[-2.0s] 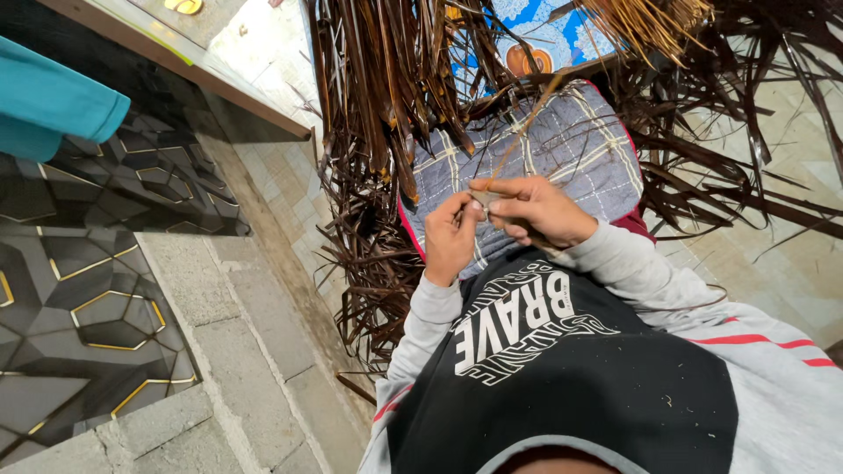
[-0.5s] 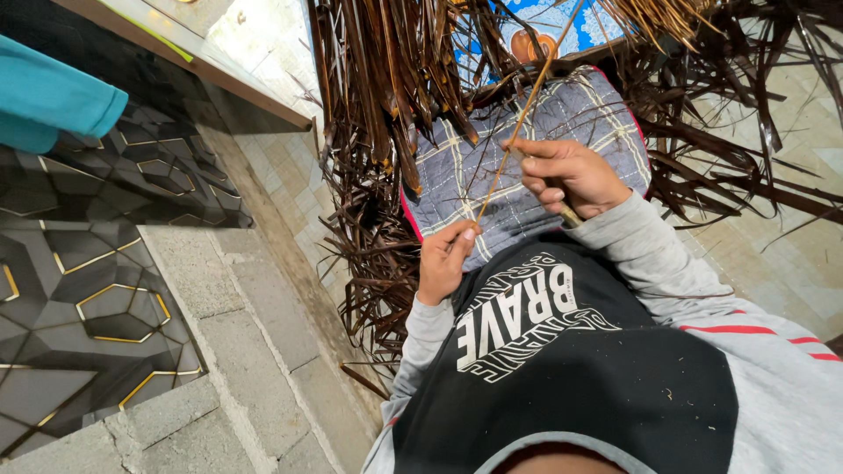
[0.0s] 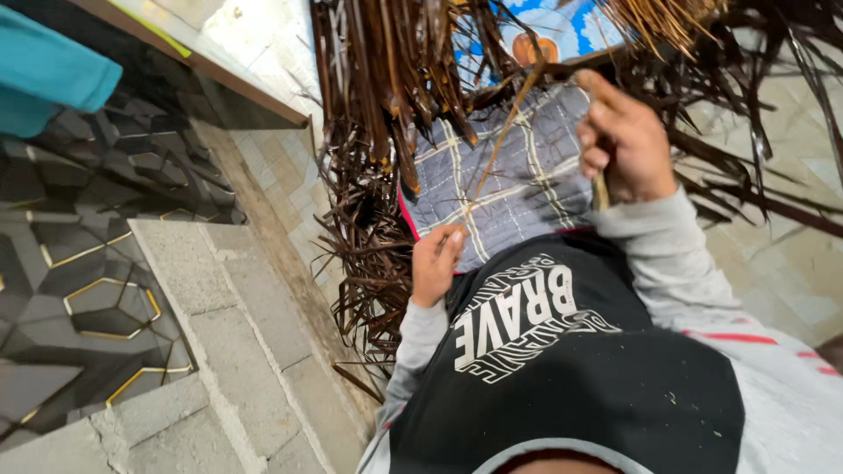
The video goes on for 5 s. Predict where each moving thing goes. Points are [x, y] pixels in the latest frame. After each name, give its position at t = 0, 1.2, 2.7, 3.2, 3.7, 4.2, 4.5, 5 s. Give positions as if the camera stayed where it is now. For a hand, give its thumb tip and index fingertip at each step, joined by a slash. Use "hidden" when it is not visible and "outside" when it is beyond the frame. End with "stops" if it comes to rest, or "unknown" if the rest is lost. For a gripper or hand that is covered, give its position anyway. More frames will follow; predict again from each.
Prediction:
small knife with pale handle: [595, 151] [581, 173] [539, 211] [529, 220] [593, 154] [531, 211] [548, 198] [576, 177]
thin tan palm rib: [507, 129] [546, 136] [535, 118] [536, 129] [529, 152] [531, 117] [522, 101] [542, 132]
left hand: [458, 234]/[467, 232] [466, 238]/[474, 237] [473, 216]/[484, 210] [464, 215]/[472, 210] [448, 245]/[456, 238] [482, 196]/[485, 192] [468, 196]/[473, 192] [471, 220]/[478, 213]
right hand: [590, 108]/[580, 77] [571, 136]/[559, 108] [515, 184]/[494, 163] [505, 197]/[485, 173] [580, 115]/[569, 93] [511, 179]/[496, 155] [531, 161]/[515, 131] [562, 135]/[548, 111]

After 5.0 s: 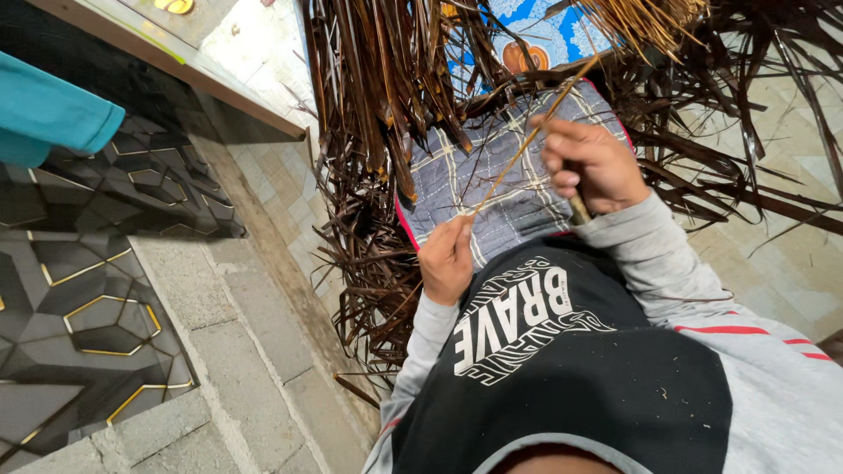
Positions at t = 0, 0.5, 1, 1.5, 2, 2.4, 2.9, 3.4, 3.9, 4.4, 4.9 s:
small knife with pale handle: [566, 180] [530, 217] [549, 197] [541, 202] [546, 183] [524, 207] [549, 179] [528, 198] [566, 139] [518, 193] [517, 201]
thin tan palm rib: [531, 138] [525, 126] [523, 135] [525, 140] [526, 136] [516, 127] [515, 141] [511, 132] [509, 150] [490, 136] [499, 131]
left hand: [466, 226]/[473, 219] [476, 214]/[485, 211] [462, 232]/[468, 228] [467, 233]/[474, 226] [471, 212]/[475, 205] [482, 176]/[492, 171] [469, 219]/[477, 212] [473, 201]/[478, 191] [458, 226]/[459, 214] [461, 205]/[464, 196] [460, 194]/[465, 186]
right hand: [551, 141]/[536, 117] [509, 189]/[492, 166] [527, 159]/[512, 138] [520, 167]/[503, 151] [531, 144]/[519, 122] [502, 176]/[485, 155] [535, 141]/[524, 120] [502, 170]/[487, 157] [550, 106]/[538, 84] [490, 184]/[468, 169] [484, 173]/[466, 157]

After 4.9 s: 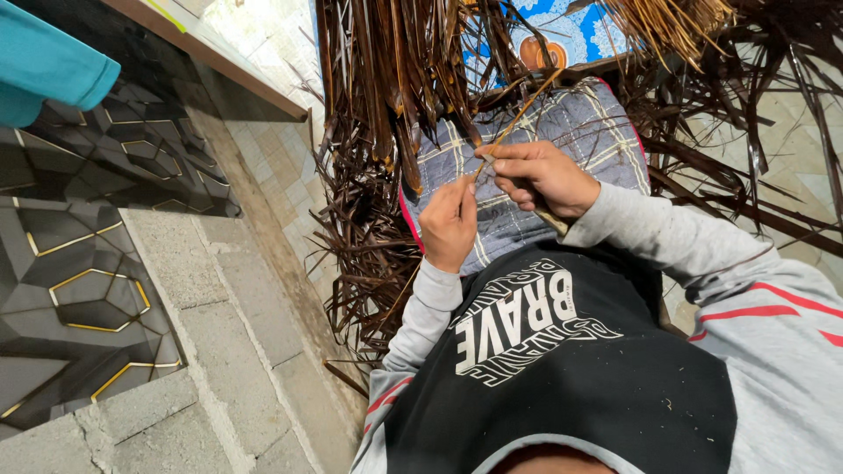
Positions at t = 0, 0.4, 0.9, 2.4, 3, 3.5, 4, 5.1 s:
small knife with pale handle: [527, 196] [537, 146] [526, 132] [516, 194] [579, 134] [517, 198] [539, 174] [508, 206]
thin tan palm rib: [514, 124] [495, 135] [484, 135] [504, 117] [496, 126] [505, 119] [509, 136] [497, 129]
left hand: [470, 185]/[474, 177] [464, 209]/[470, 203] [458, 198]/[464, 192] [472, 178]/[477, 167] [456, 200]/[459, 192] [473, 181]/[479, 173] [473, 200]/[483, 193] [466, 191]/[478, 186]
right hand: [496, 165]/[477, 148] [512, 114]/[500, 99] [502, 85]/[497, 80] [504, 152]/[489, 123] [581, 79]/[577, 64] [495, 175]/[477, 152] [521, 141]/[509, 122] [486, 190]/[466, 174]

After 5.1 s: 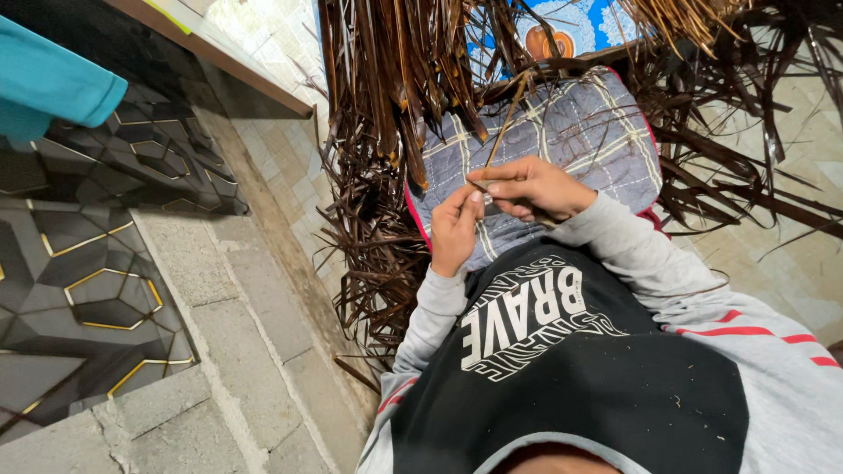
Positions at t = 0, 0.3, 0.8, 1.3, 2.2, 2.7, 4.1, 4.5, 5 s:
small knife with pale handle: [516, 205] [550, 159] [605, 118] [580, 152] [787, 50] [717, 3] [549, 103] [537, 118] [544, 69]
thin tan palm rib: [504, 128] [513, 141] [502, 136] [422, 184] hidden hidden hidden hidden hidden
left hand: [473, 191]/[485, 186] [481, 205]/[491, 199] [464, 213]/[472, 204] [483, 175]/[485, 164] [311, 246]/[297, 246] [403, 236]/[397, 233] [574, 184]/[566, 180] [573, 186]/[562, 193] [576, 170]/[545, 144]
right hand: [493, 190]/[472, 174] [529, 127]/[512, 120] [604, 64]/[598, 54] [549, 167]/[565, 163] [776, 37]/[778, 40] outside/[714, 7] [549, 35]/[537, 27] [536, 70]/[531, 55] [554, 25]/outside

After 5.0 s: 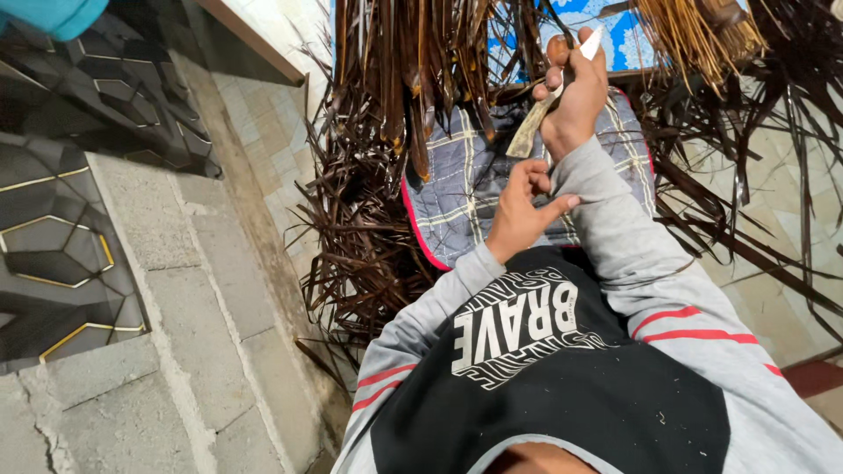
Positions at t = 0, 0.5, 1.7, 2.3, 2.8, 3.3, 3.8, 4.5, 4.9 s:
small knife with pale handle: [553, 93] [558, 86] [561, 165] [533, 166] [515, 172] [514, 201] [534, 175] [523, 181] [515, 196]
long brown palm leaflet: hidden hidden outside [461, 76] [461, 96] [471, 64] [466, 60] [474, 66] [510, 66]
left hand: [572, 200]/[545, 168] [645, 229]/[626, 197] [461, 28]/[467, 18] [464, 169]/[467, 160] [451, 186]/[461, 181] [465, 129]/[468, 124] [430, 156]/[427, 143] [458, 156]/[455, 142] [468, 158]/[464, 144]
right hand: [571, 53]/[584, 29] [584, 41]/[576, 31] [553, 128]/[545, 128] [510, 136]/[500, 138] [482, 161]/[484, 156] [473, 208]/[470, 203] [503, 148]/[498, 146] [502, 175]/[496, 162] [496, 174]/[487, 152]

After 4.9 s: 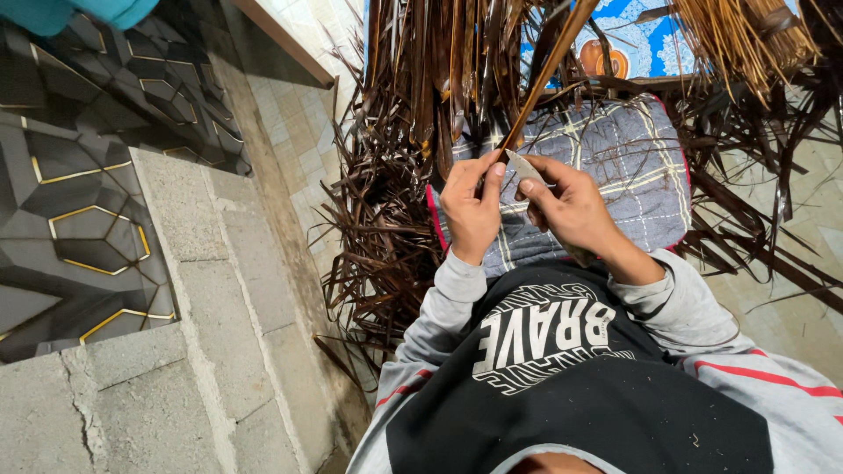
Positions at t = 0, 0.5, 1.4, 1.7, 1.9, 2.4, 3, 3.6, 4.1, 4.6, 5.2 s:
small knife with pale handle: [545, 204] [544, 206] [552, 212] [548, 205] [554, 203] [591, 179] [631, 155] [676, 151] [731, 135] [584, 173] [558, 182]
long brown palm leaflet: [547, 72] [550, 73] [578, 86] [578, 87] [582, 86] [583, 118] [609, 113] [633, 108] [434, 103] [529, 81] [598, 91]
left hand: [499, 164]/[496, 150] [497, 165]/[496, 151] [516, 180]/[521, 168] [509, 175]/[511, 164] [511, 176]/[515, 166] [475, 207]/[480, 199] [463, 212]/[464, 211] [417, 216]/[418, 217] [378, 206]/[381, 216] [476, 174]/[484, 173] [509, 168]/[511, 171]
right hand: [527, 181]/[518, 158] [525, 185]/[515, 154] [531, 180]/[526, 143] [529, 176]/[519, 168] [534, 173]/[523, 171] [581, 142]/[572, 135] [633, 118]/[623, 111] [695, 95]/[684, 118] [755, 96]/[757, 103] [534, 166]/[548, 138] [517, 173]/[534, 182]

